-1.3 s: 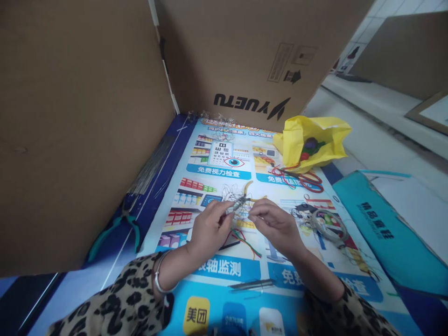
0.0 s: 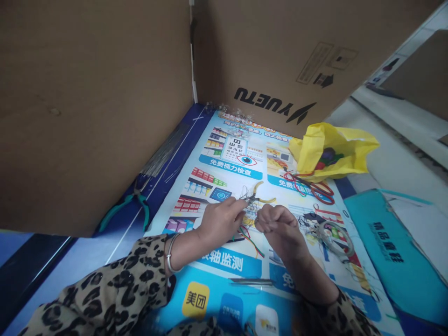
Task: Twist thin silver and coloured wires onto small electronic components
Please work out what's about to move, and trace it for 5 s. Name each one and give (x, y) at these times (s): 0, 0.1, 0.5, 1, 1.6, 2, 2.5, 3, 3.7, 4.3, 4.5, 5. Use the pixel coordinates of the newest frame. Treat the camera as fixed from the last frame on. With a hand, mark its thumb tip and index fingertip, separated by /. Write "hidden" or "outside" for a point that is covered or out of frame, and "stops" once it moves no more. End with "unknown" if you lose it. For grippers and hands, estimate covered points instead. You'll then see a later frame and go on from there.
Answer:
left hand: (240, 212)/(242, 210) (239, 211)/(243, 209) (237, 209)/(238, 210) (236, 209)/(238, 210) (239, 210)/(240, 210) (239, 213)/(239, 213) (239, 213)/(239, 214) (240, 216)/(239, 218) (238, 218)/(239, 219) (237, 214)/(237, 216) (238, 214)/(240, 215) (235, 211)/(238, 211)
right hand: (270, 223)/(274, 221) (270, 223)/(274, 221) (268, 223)/(272, 221) (268, 220)/(272, 217) (268, 214)/(274, 211) (260, 211)/(265, 210) (260, 214)/(251, 209) (256, 211)/(250, 205) (253, 211)/(249, 207) (252, 213)/(247, 213) (249, 215)/(249, 215) (251, 212)/(253, 216)

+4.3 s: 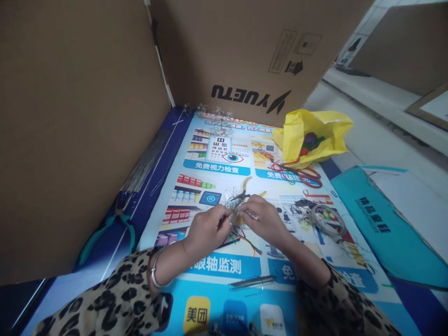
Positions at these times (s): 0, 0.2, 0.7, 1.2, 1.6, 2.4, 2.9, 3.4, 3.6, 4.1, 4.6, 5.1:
left hand: (227, 217)/(228, 219) (229, 216)/(231, 217) (225, 214)/(228, 214) (224, 212)/(229, 211) (224, 212)/(228, 210) (232, 213)/(239, 202) (231, 213)/(238, 199) (230, 214)/(237, 200) (231, 217)/(239, 201) (231, 219)/(241, 205) (232, 219)/(240, 201) (232, 220)/(239, 205)
right hand: (243, 212)/(239, 213) (241, 214)/(241, 214) (241, 212)/(244, 216) (244, 214)/(243, 214) (247, 212)/(240, 212) (240, 214)/(244, 211) (242, 222)/(237, 217) (242, 225)/(240, 209) (248, 217)/(243, 206) (247, 210)/(244, 210) (248, 212)/(246, 212) (253, 216)/(252, 218)

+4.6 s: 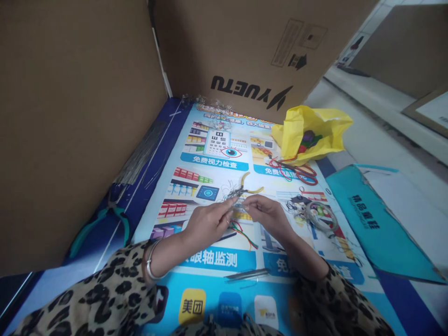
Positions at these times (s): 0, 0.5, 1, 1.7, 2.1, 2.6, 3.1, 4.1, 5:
silver wire framework: (237, 209) (238, 209) (239, 210) (241, 196) (239, 193) (233, 193) (230, 195) (228, 205) (220, 194)
left hand: (229, 213)/(239, 196) (229, 215)/(237, 199) (229, 215)/(237, 200) (231, 208)/(227, 186) (224, 204)/(203, 179) (226, 203)/(222, 200) (221, 205)/(222, 203) (223, 211)/(228, 206) (217, 204)/(219, 196)
right hand: (246, 207)/(243, 206) (250, 211)/(249, 213) (250, 211)/(249, 213) (264, 199)/(259, 193) (260, 199)/(260, 191) (240, 203)/(245, 197) (238, 207)/(241, 200) (235, 217)/(226, 203) (249, 230)/(250, 237)

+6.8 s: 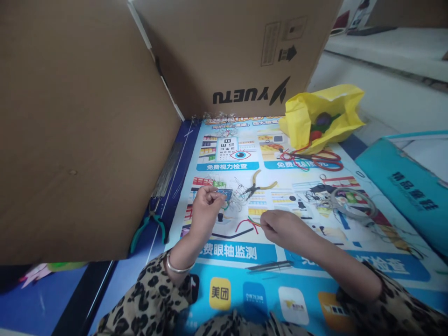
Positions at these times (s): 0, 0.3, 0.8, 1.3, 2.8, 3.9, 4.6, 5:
silver wire framework: (224, 193) (223, 194) (221, 185) (214, 180) (225, 187) (231, 188) (235, 189) (234, 188)
green and yellow wire bunch: (254, 223) (254, 224) (257, 209) hidden hidden (233, 196) (238, 202) (235, 201)
left hand: (224, 195)/(216, 190) (225, 197)/(217, 191) (220, 187)/(212, 183) (211, 177)/(203, 173) (222, 189)/(218, 182) (228, 195)/(225, 187) (232, 202)/(234, 190) (233, 203)/(235, 191)
right hand: (269, 225)/(270, 232) (268, 228)/(268, 232) (269, 213)/(267, 220) (223, 210)/(223, 212) (240, 215)/(241, 220) (238, 195)/(236, 195) (241, 198)/(238, 198) (237, 201)/(234, 201)

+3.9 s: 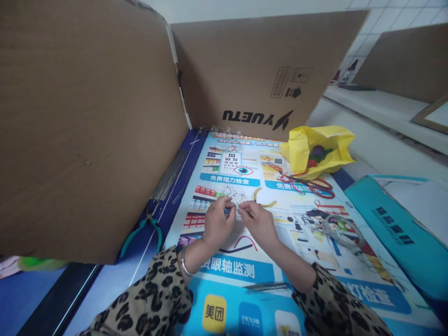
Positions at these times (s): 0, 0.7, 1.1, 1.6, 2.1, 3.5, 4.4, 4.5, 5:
green and yellow wire bunch: (238, 209) (242, 216) (240, 214) (240, 219) (240, 221) (234, 214) stops
left hand: (232, 208)/(231, 199) (236, 215)/(239, 204) (236, 216)/(239, 205) (230, 214)/(240, 216) (234, 210)/(235, 206) (229, 212)/(234, 207) stops
right hand: (241, 209)/(239, 209) (244, 212)/(240, 212) (241, 215)/(238, 214) (245, 207)/(245, 212) (245, 208)/(244, 213) (238, 218)/(235, 220) (241, 216)/(239, 220) (241, 217)/(239, 220) (240, 219)/(236, 218)

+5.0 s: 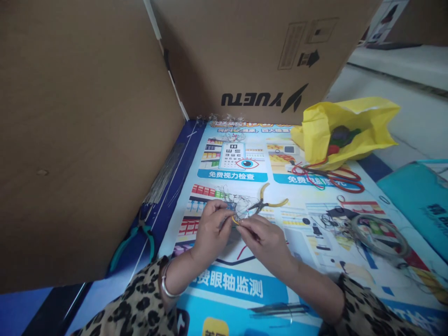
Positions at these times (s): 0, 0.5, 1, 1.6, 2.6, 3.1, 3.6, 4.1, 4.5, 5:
silver wire framework: (234, 205) (233, 207) (235, 207) (235, 207) (236, 204) (237, 206) (239, 207) (243, 209) (240, 202) (244, 200)
green and yellow wire bunch: (235, 220) (234, 221) (235, 222) (235, 222) (235, 224) (240, 223) (242, 223) (247, 212) (241, 211) (253, 207)
left hand: (230, 216)/(237, 213) (229, 218)/(234, 216) (228, 218)/(234, 214) (229, 218)/(234, 215) (233, 221)/(226, 211) (229, 220)/(229, 209) (235, 218)/(241, 213) (235, 208)/(241, 211) (231, 194)/(233, 201) (233, 191)/(233, 198)
right hand: (242, 227)/(237, 226) (241, 227)/(235, 228) (242, 227)/(237, 226) (241, 227)/(237, 226) (241, 230)/(235, 227) (243, 223)/(241, 227) (245, 220)/(242, 222) (247, 210)/(245, 214) (249, 195)/(251, 202) (253, 192)/(251, 198)

